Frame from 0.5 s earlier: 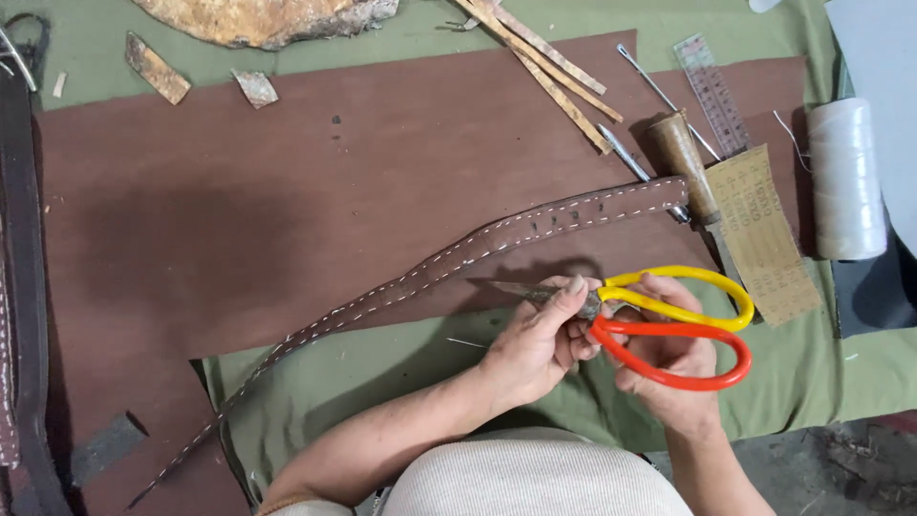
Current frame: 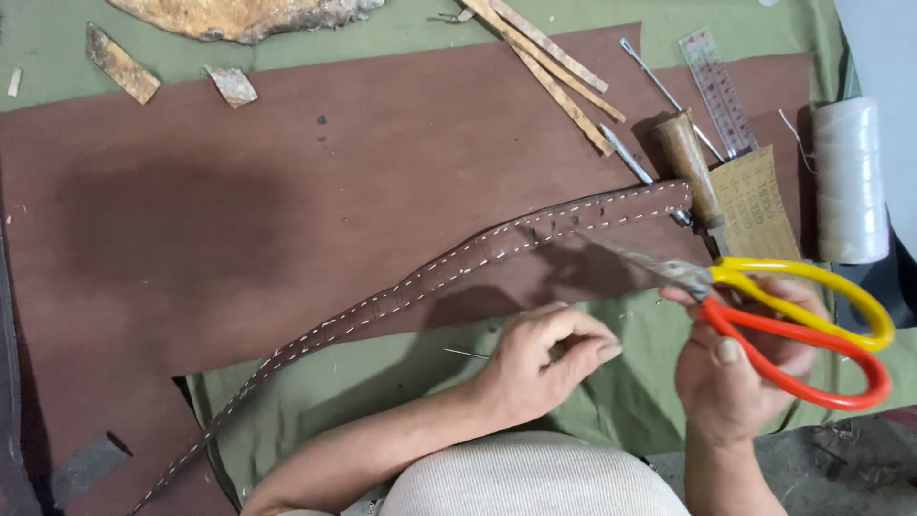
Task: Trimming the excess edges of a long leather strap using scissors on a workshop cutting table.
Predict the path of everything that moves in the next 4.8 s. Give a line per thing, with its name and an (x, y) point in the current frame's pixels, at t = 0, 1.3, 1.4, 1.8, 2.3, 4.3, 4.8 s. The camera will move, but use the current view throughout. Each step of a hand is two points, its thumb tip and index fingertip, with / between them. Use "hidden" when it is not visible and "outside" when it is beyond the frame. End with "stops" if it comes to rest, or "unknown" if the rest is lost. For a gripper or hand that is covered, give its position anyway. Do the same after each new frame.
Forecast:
scissors with red and yellow handles: (757, 308) (688, 240) (688, 238) (655, 230) (629, 237) (637, 190) (654, 201)
long brown leather strap with white stitching: (427, 278) (418, 280) (418, 280) (418, 280) (401, 283) stops
left hand: (606, 340)/(607, 335) (516, 250)/(526, 243) (516, 250)/(525, 244) (517, 251)/(527, 241) (548, 259)/(526, 197) (613, 228)/(594, 177) (622, 223)/(610, 173)
right hand: (728, 345)/(776, 287) (659, 239)/(694, 227) (658, 240)/(693, 224) (628, 241)/(635, 216) (600, 245)/(602, 218) unknown

